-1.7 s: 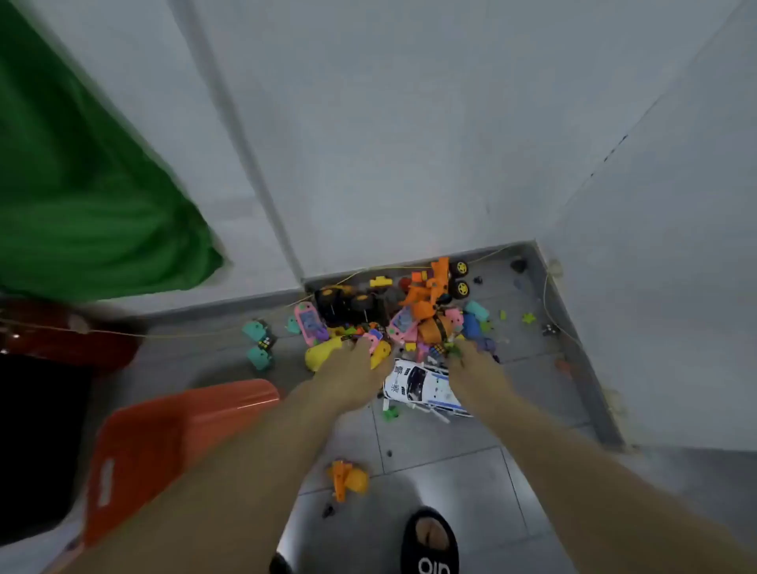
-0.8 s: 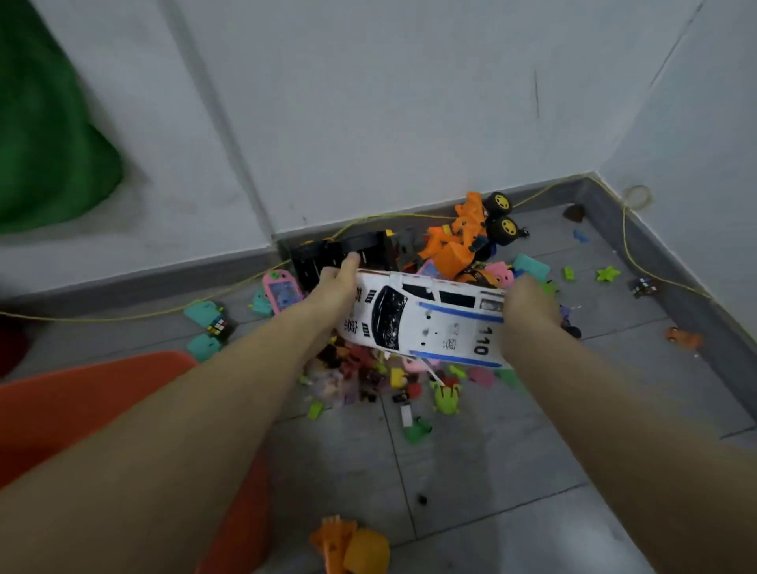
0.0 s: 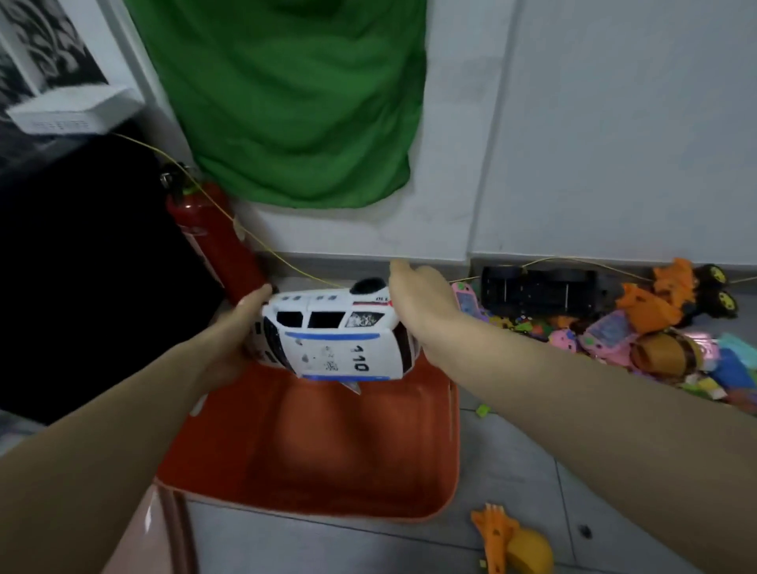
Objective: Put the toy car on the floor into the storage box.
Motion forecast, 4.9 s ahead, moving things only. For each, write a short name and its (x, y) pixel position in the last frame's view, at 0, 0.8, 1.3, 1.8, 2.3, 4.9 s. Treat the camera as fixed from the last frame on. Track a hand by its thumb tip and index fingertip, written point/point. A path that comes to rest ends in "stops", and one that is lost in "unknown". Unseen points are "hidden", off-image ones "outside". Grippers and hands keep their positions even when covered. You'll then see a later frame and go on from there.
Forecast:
white toy police van: (337, 335) (347, 378) stops
left hand: (275, 283)/(288, 307) (335, 355)/(302, 361) (397, 304)/(373, 318) (591, 294)/(552, 271) (563, 263)/(566, 281) unknown
right hand: (405, 262)/(398, 286) (385, 335)/(391, 348) (458, 260)/(458, 269) (639, 287)/(628, 293) (597, 260)/(573, 281) unknown

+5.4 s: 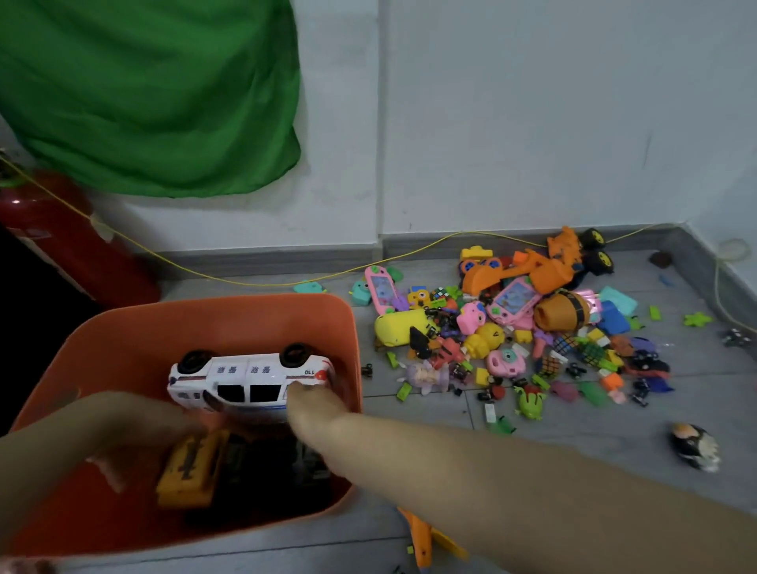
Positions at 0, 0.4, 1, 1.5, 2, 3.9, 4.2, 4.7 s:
orange toy excavator: (562, 260) (562, 260) (562, 260) (568, 254) (560, 234) (256, 361) (257, 367) (251, 372)

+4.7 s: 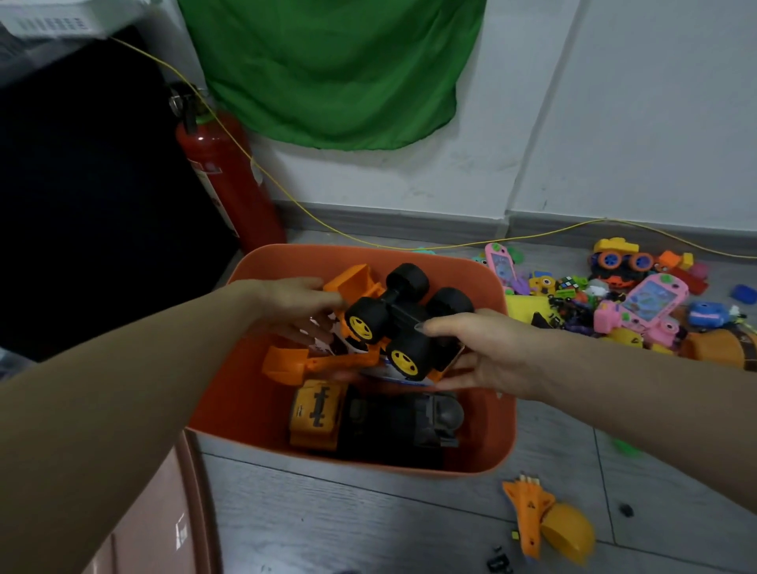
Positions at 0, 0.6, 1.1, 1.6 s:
orange toy excavator: (378, 325) (391, 351) (394, 357) (399, 365)
left hand: (347, 308)/(342, 312) (353, 364)/(341, 371) (344, 375)/(325, 382) (337, 387)/(317, 396)
right hand: (409, 334)/(423, 330) (420, 371)/(434, 330) (439, 377)/(438, 329) (398, 322)/(407, 331)

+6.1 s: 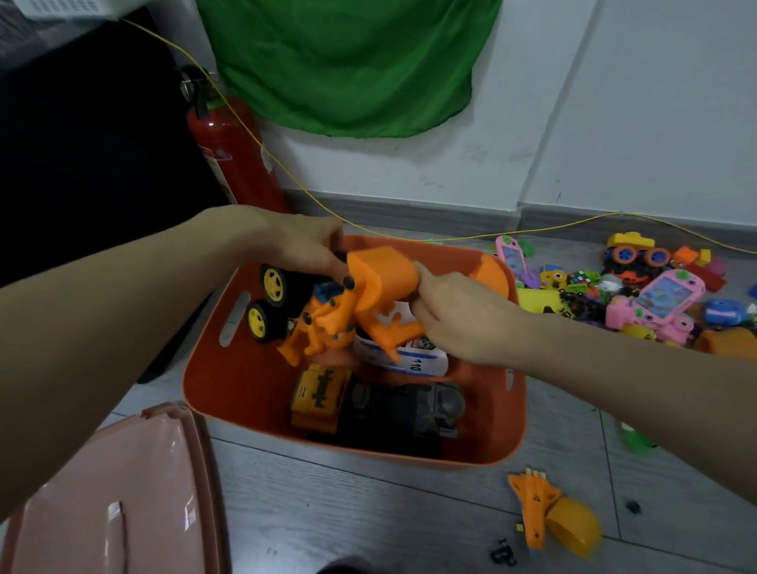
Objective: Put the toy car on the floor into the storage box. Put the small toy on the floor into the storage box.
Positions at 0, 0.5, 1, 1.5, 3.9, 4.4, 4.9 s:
orange toy excavator: (345, 304) (365, 317) (360, 349) (359, 340) (338, 330) (333, 345) (352, 345)
left hand: (363, 297)/(358, 281) (367, 284)/(341, 242) (362, 323)/(313, 283) (364, 307)/(325, 265) (315, 319)/(261, 351) (308, 333)/(285, 314) (554, 252)/(531, 253)
right hand: (412, 294)/(406, 279) (441, 350)/(421, 326) (431, 348)/(422, 354) (415, 347)/(420, 353) (419, 329)/(422, 349) (422, 362)/(431, 384) (587, 234)/(568, 226)

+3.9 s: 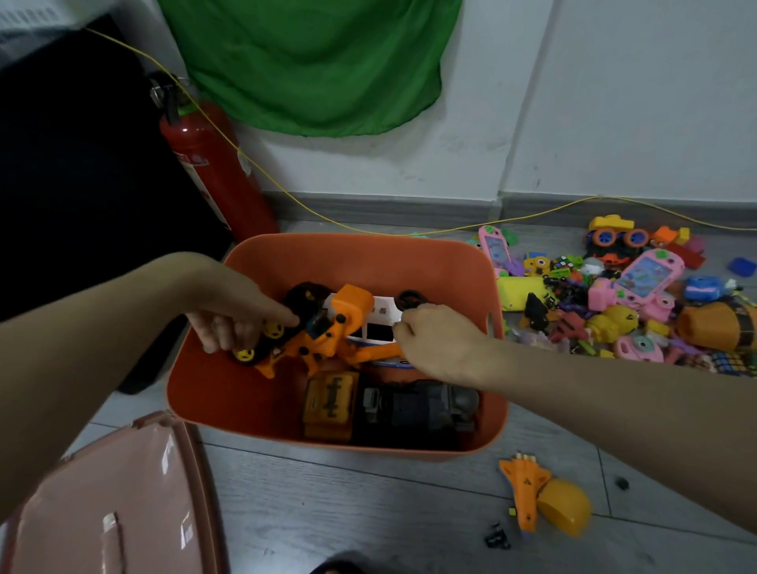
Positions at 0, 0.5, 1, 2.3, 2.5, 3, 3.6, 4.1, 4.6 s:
orange toy excavator: (319, 328) (317, 343) (336, 342) stops
orange toy plane: (524, 486) (524, 486) (524, 486) (532, 451) (519, 467) (517, 531) (544, 518) (548, 526) (603, 424)
yellow plastic toy shell: (564, 505) (564, 505) (564, 505) (570, 509) (565, 503) (608, 467) (613, 466) (599, 415) (619, 377)
translucent green toy: (623, 417) (623, 417) (623, 417) (623, 417) (623, 417) (623, 417) (623, 417) (612, 399) (602, 381)
small white brick: hidden hidden (609, 396) (609, 396) (609, 396) (609, 396) (609, 396) (599, 400) (612, 415)
left hand: (297, 318)/(245, 353) (294, 333)/(270, 316) (527, 237)/(505, 240) (541, 461)/(528, 440) (527, 480)/(513, 460) (520, 529)/(522, 496) (552, 508)/(557, 481) (551, 510)/(555, 497) (608, 437)/(608, 424)
right hand: (402, 322)/(406, 341) (407, 354)/(417, 375) (559, 218)/(541, 211) (573, 478)/(577, 458) (564, 493)/(570, 470) (603, 473)/(620, 443) (618, 486)/(627, 442) (613, 437)/(610, 400) (614, 400)/(628, 365)

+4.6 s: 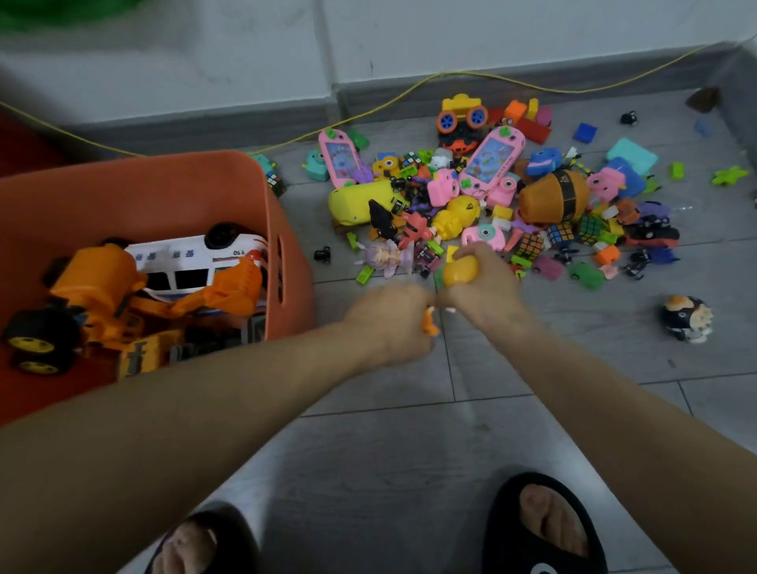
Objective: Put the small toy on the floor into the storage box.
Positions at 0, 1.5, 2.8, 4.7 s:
orange toy plane: (429, 322) (159, 303) hidden hidden
yellow plastic toy shell: (460, 270) (184, 269) stops
translucent green toy: (440, 278) (151, 243) stops
left hand: (428, 334)/(429, 321) (488, 304)/(479, 234) (464, 301)/(471, 230) (143, 217)/(156, 226)
right hand: (439, 296)/(451, 257) (609, 288)/(659, 262) (489, 248)/(517, 226) (173, 154)/(180, 153)

